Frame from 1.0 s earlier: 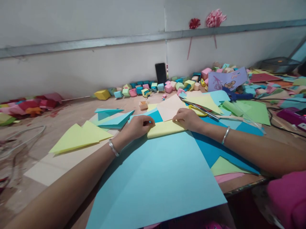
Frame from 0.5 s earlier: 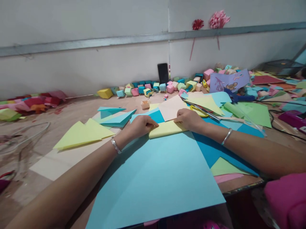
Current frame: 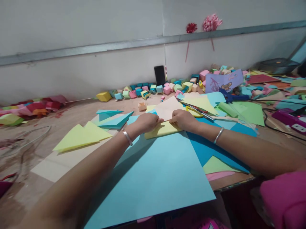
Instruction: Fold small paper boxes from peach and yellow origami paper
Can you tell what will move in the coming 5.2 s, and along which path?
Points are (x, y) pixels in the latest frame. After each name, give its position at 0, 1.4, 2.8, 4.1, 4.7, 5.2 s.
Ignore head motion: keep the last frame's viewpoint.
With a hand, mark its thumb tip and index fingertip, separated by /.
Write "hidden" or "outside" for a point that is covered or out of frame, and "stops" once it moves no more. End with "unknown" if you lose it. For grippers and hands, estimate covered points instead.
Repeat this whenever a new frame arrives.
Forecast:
left hand: (163, 121)/(155, 126) (166, 135)/(157, 128) (167, 138)/(157, 128) (165, 138)/(156, 129) (144, 141)/(147, 131) (166, 136)/(159, 129)
right hand: (174, 122)/(171, 125) (175, 123)/(172, 125) (171, 132)/(166, 138) (180, 131)/(173, 139) (178, 132)/(173, 138) (179, 131)/(172, 135)

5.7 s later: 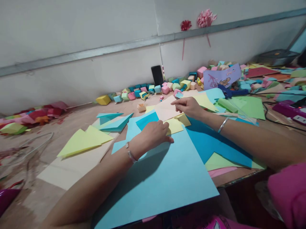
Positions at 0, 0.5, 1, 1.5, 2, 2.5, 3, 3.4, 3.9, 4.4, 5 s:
yellow square origami paper: (173, 126) (168, 107) (165, 111) (165, 110) (166, 110) (156, 110) (162, 109) (163, 105) (163, 105) (167, 106) (168, 109)
left hand: (173, 140)/(164, 133) (159, 111)/(163, 109) (160, 108)/(156, 105) (174, 115)/(170, 107) (168, 114)/(171, 112) (161, 117)/(166, 111) (166, 117)/(165, 109) (159, 113)/(161, 109) (159, 114)/(160, 109) (155, 105)/(155, 102) (155, 108)/(156, 109)
right hand: (176, 106)/(171, 105) (180, 94)/(175, 97) (172, 111)/(174, 115) (166, 125)/(168, 122) (171, 115)/(174, 116) (178, 110)/(166, 102) (177, 115)/(168, 116) (175, 111)/(172, 110) (174, 111)/(173, 110) (175, 108)/(176, 110) (176, 105)/(178, 105)

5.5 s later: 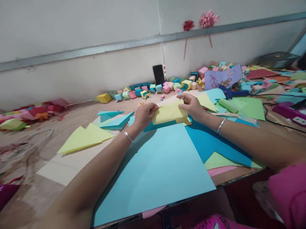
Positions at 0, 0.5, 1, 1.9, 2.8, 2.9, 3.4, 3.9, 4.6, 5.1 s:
yellow square origami paper: (169, 113) (163, 123) (164, 129) (165, 129) (167, 129) (167, 129) (166, 129) (165, 130) (168, 128) (168, 129)
left hand: (156, 108)/(157, 110) (153, 117)/(151, 120) (152, 125)/(152, 125) (154, 127)/(159, 129) (165, 132)/(159, 129) (165, 134)/(159, 129) (166, 140)/(159, 129) stops
right hand: (179, 106)/(178, 98) (174, 114)/(174, 113) (175, 119)/(172, 120) (174, 120)/(174, 123) (174, 120)/(174, 122) (174, 120)/(174, 122) (172, 119)/(173, 122) (174, 133)/(168, 139) (192, 126)/(180, 133) (189, 140)/(194, 146)

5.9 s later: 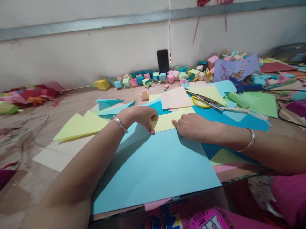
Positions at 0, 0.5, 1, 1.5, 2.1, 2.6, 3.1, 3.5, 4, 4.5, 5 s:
yellow square origami paper: (165, 122) (163, 122) (165, 121) (164, 124) (168, 98) (154, 120) (153, 137) (156, 136) (157, 135) (156, 131) (154, 131)
left hand: (154, 135)/(151, 122) (149, 135)/(148, 122) (148, 136)/(148, 123) (154, 101)/(147, 109) (157, 97)/(159, 92) (150, 110)/(150, 104) (148, 139)/(143, 130) (154, 136)/(147, 125) (158, 135)/(150, 127) (146, 146)/(149, 151) (148, 157)/(153, 161)
right hand: (183, 127)/(178, 127) (172, 132)/(164, 130) (187, 117)/(185, 120) (174, 117)/(169, 113) (180, 101)/(179, 95) (173, 125)/(167, 127) (168, 145)/(173, 140) (165, 139)/(173, 138) (165, 137)/(172, 137) (163, 138)/(174, 137) (164, 137)/(175, 138)

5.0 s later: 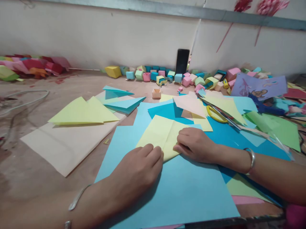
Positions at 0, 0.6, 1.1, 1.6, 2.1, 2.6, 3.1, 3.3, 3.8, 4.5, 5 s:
yellow square origami paper: (164, 135) (166, 135) (166, 135) (166, 135) (164, 134) (166, 134) (166, 138) (164, 138) (168, 135) (161, 129) (166, 131)
left hand: (153, 165)/(157, 170) (162, 159)/(158, 167) (162, 158)/(155, 168) (162, 158)/(161, 164) (167, 166)/(170, 162) (177, 178)/(181, 153) (168, 179)/(152, 181) (164, 179)/(153, 187) (162, 162)/(167, 162) (146, 152)/(151, 156) (159, 155)/(161, 148)
right hand: (174, 145)/(185, 148) (175, 144)/(184, 148) (174, 144)/(184, 148) (174, 145)/(184, 148) (178, 147)/(185, 144) (186, 150)/(191, 146) (186, 151)/(192, 145) (186, 151)/(192, 146) (185, 147)/(191, 144) (190, 125)/(179, 122) (193, 126)/(175, 116)

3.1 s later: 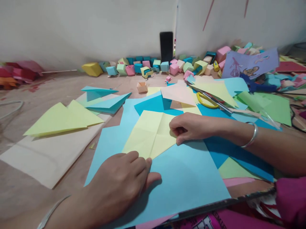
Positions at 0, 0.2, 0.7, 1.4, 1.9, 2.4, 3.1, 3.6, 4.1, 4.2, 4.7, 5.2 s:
yellow square origami paper: (153, 134) (153, 134) (156, 131) (148, 126) (154, 127) (152, 127) (156, 130) (155, 130) stops
left hand: (158, 176)/(143, 179) (154, 177)/(142, 187) (151, 159)/(157, 158) (134, 152)/(141, 154) (149, 153)/(151, 145) (148, 151)/(148, 147) (150, 160)/(153, 160) (149, 168)/(152, 170) (152, 165)/(154, 167) (151, 165)/(154, 168) (154, 164)/(155, 164) (156, 162)/(163, 158)
right hand: (177, 144)/(182, 137) (176, 144)/(182, 138) (175, 140)/(180, 136) (178, 117)/(166, 115) (182, 117)/(160, 109) (173, 127)/(169, 130) (165, 137)/(175, 139) (165, 133)/(174, 135) (164, 133)/(173, 135) stops

